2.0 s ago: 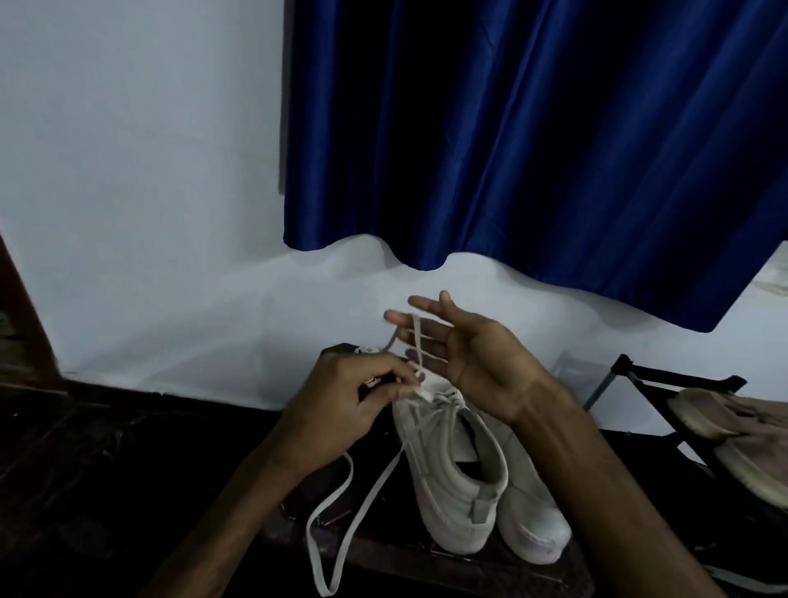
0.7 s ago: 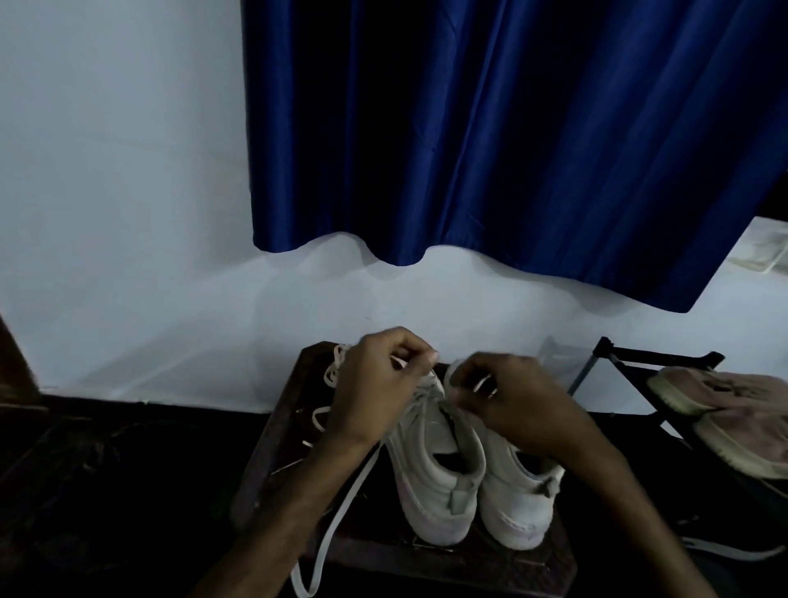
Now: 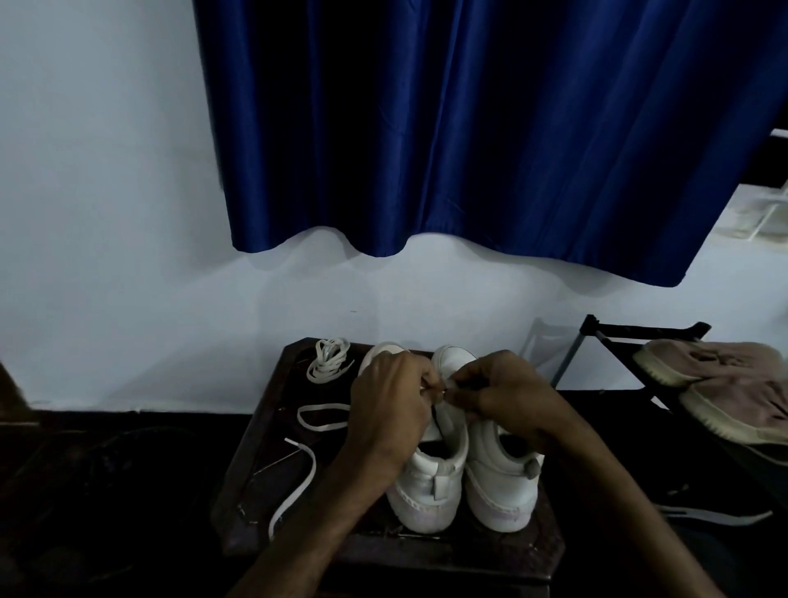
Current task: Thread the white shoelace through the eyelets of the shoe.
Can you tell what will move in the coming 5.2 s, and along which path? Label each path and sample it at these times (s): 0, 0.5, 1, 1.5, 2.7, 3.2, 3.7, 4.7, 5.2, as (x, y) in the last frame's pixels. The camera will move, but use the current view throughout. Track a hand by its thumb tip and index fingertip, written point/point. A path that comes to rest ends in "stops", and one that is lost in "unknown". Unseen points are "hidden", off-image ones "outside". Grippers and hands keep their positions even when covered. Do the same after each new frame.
white sneaker: (425, 456) (418, 453) (393, 452) (401, 456) (402, 449) (399, 448) (399, 450) (398, 441) (388, 445)
white shoelace: (339, 425) (341, 426) (347, 456) (412, 416) (412, 395) (410, 396) (408, 395) (404, 389) (377, 400)
left hand: (442, 384)/(443, 383) (428, 391)/(433, 368) (430, 387)/(417, 363) (403, 416)/(400, 385) (427, 400)/(401, 394) (410, 416)/(393, 420) (410, 416)/(402, 415) (377, 391)/(378, 396) (362, 354)/(370, 386)
right hand: (446, 394)/(448, 402) (454, 396)/(440, 400) (428, 403)/(428, 403) (442, 458)/(444, 447) (424, 414)/(420, 422) (412, 442)/(418, 427) (420, 424)/(423, 418) (419, 405)/(420, 391) (424, 383)/(425, 369)

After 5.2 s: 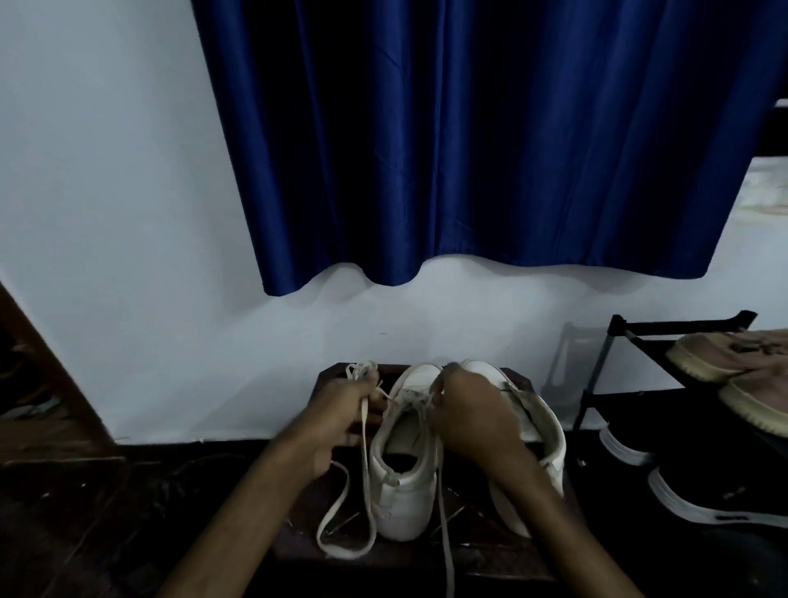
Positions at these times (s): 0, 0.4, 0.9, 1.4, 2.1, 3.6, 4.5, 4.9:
white shoelace: (396, 413) (395, 299) (392, 87) (394, 83) (408, 97) (399, 281) (405, 340) (445, 344)
left hand: (379, 372)/(388, 401) (353, 169)/(380, 191) outside outside outside (412, 103)/(414, 166) (418, 293)/(421, 301) (422, 428)/(414, 400)
right hand: (439, 394)/(441, 381) (425, 214)/(390, 178) outside outside outside (430, 144)/(369, 178) (422, 289)/(390, 309) (460, 307)/(451, 319)

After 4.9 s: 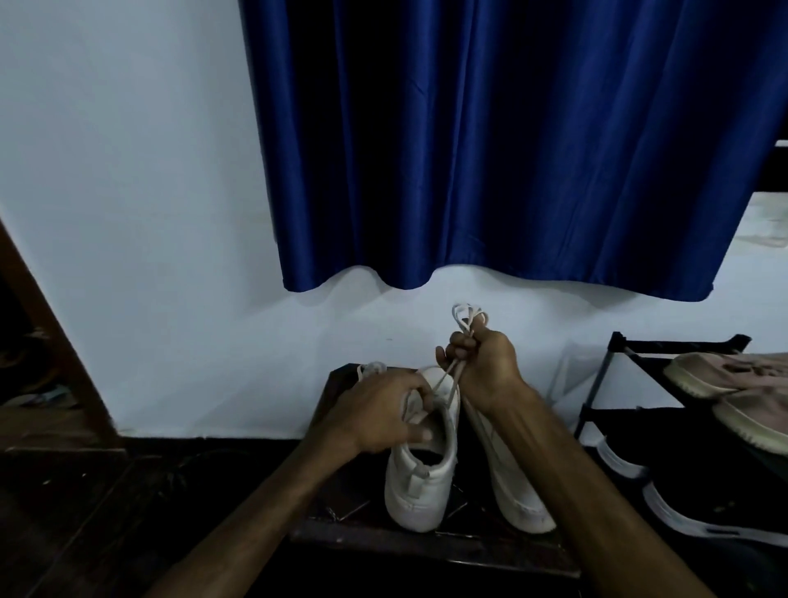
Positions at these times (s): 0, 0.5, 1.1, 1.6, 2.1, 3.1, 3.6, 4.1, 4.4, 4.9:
white sneaker: (424, 454) (422, 454) (423, 457) (408, 457) (402, 449) (398, 457) (395, 450) (382, 429) stops
white sneaker: (511, 469) (511, 469) (511, 469) (511, 469) (511, 469) (512, 444) (523, 441) (517, 451) (497, 455) (456, 449)
white shoelace: (458, 351) (439, 374) (422, 399) (405, 399) (396, 400) (416, 381) stops
white shoelace: (371, 371) (371, 371) (371, 371) (371, 371) (371, 371) (368, 380) (361, 353) (366, 336) (455, 329) (470, 357)
left hand: (435, 427)/(428, 401) (417, 393)/(401, 378) (422, 412)/(392, 388) (416, 404)/(375, 384) (397, 423)/(377, 401) (374, 388)/(359, 395) (360, 369)/(360, 376) (367, 351)/(361, 357) (450, 342)/(445, 347) (455, 351)/(457, 367)
right hand: (473, 319)/(465, 329) (443, 344)/(437, 362) (422, 444)/(429, 430) (430, 436)/(419, 445) (413, 423)/(425, 411) (486, 379)/(488, 392) (390, 420)/(397, 388) (471, 342)/(465, 331) (501, 390)/(495, 405) (484, 361)/(479, 351)

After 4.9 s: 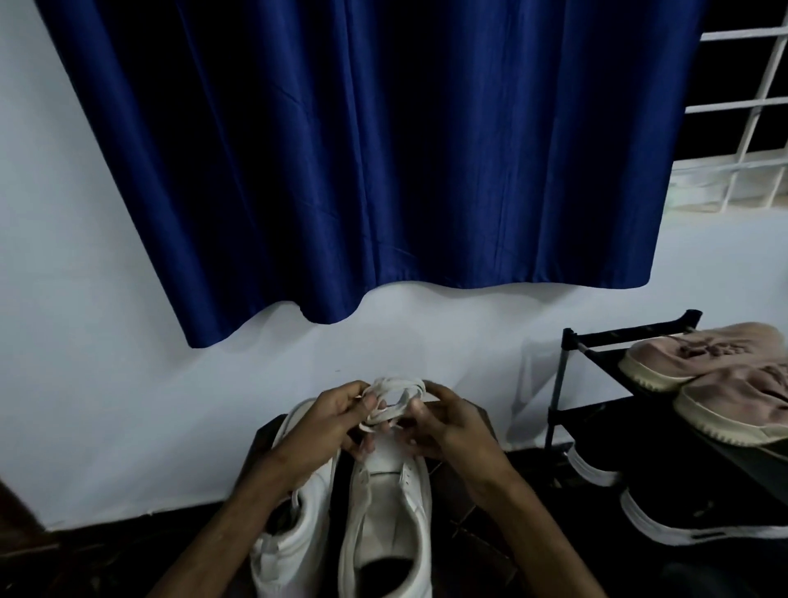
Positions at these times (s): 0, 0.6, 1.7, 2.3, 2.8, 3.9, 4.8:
white sneaker: (387, 512) (387, 512) (387, 512) (387, 512) (387, 512) (384, 538) (388, 547)
white shoelace: (394, 399) (398, 427) (401, 423) (464, 385) (489, 504) (452, 502) (454, 514)
left hand: (377, 395)/(384, 411) (335, 371)/(354, 380) (415, 364)/(412, 401) (383, 133)/(409, 156) (374, 403)/(370, 408) (394, 475)/(402, 470) (404, 469)/(408, 464)
right hand: (409, 402)/(405, 389) (453, 403)/(453, 390) (437, 421)/(436, 416) (684, 251)/(667, 254) (558, 277)/(549, 285) (427, 464)/(426, 469) (417, 455)/(424, 444)

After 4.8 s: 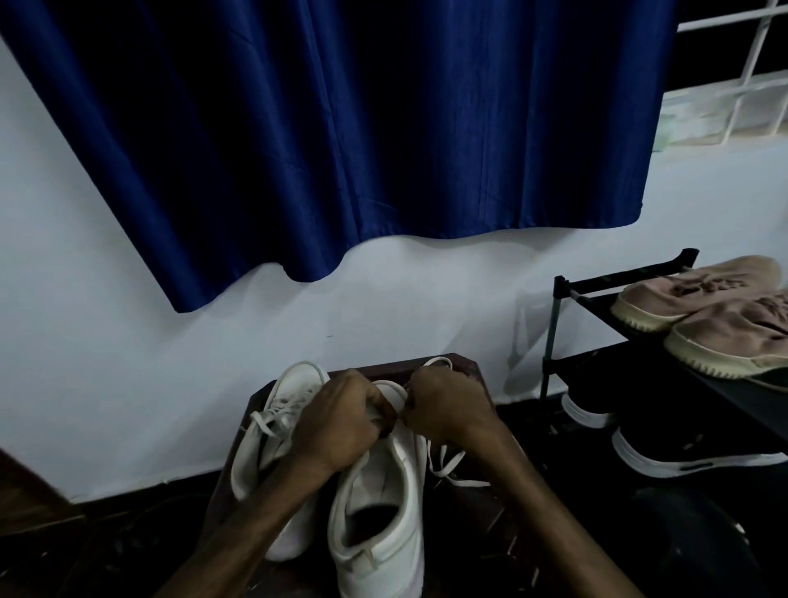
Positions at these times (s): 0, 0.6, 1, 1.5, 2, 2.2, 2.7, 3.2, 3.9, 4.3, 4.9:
white sneaker: (379, 493) (379, 502) (379, 502) (379, 502) (379, 502) (379, 502) (379, 502) (377, 502) (382, 499) (409, 481) (417, 480)
white shoelace: (443, 459) (455, 440) (448, 456) (447, 444) (452, 448) (451, 448) (447, 455) (442, 456) (463, 432) (449, 446) (458, 446)
left hand: (393, 420)/(396, 415) (377, 408)/(377, 414) (360, 398)/(357, 412) (371, 393)/(367, 396) (386, 412)/(368, 429) (378, 403)/(356, 413) (369, 398)/(366, 418) (362, 430)/(349, 441) (332, 431)/(350, 430) (355, 420)/(367, 415) (352, 411)/(361, 417)
right hand: (406, 406)/(414, 395) (420, 380)/(419, 396) (376, 402)/(381, 411) (393, 397)/(387, 398) (402, 415)/(415, 420) (399, 414)/(413, 425) (371, 404)/(372, 406) (371, 402)/(373, 413) (357, 415)/(362, 417) (367, 407)/(373, 410) (376, 406)/(375, 401)

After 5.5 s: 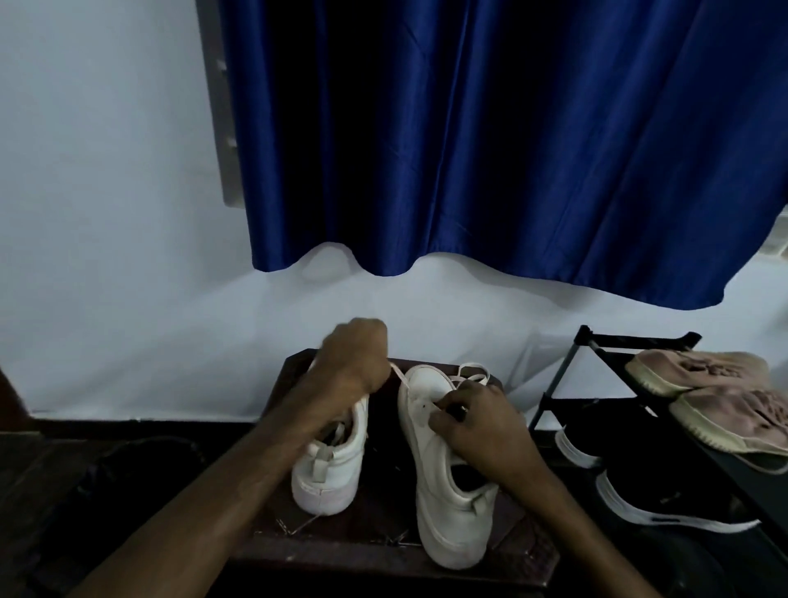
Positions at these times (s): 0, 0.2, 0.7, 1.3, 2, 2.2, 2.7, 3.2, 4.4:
white sneaker: (446, 469) (443, 467) (443, 469) (438, 468) (431, 462) (431, 462) (431, 462) (429, 460) (433, 467)
white shoelace: (431, 385) (398, 370) (397, 394) (395, 342) (439, 394) (444, 399) (483, 398) (442, 396) (434, 400)
left hand: (369, 347)/(368, 344) (355, 307)/(359, 313) (412, 343)/(410, 346) (361, 287)/(373, 290) (408, 318)/(411, 337) (432, 327)/(432, 347) (429, 351)/(414, 355) (418, 377)/(407, 377) (419, 390)/(406, 389)
right hand: (429, 412)/(434, 413) (429, 411)/(429, 416) (429, 412)/(439, 420) (429, 408)/(435, 412) (463, 384)/(468, 385) (463, 397)/(458, 388) (539, 329)/(538, 322) (460, 406)/(461, 397) (440, 380)/(439, 383)

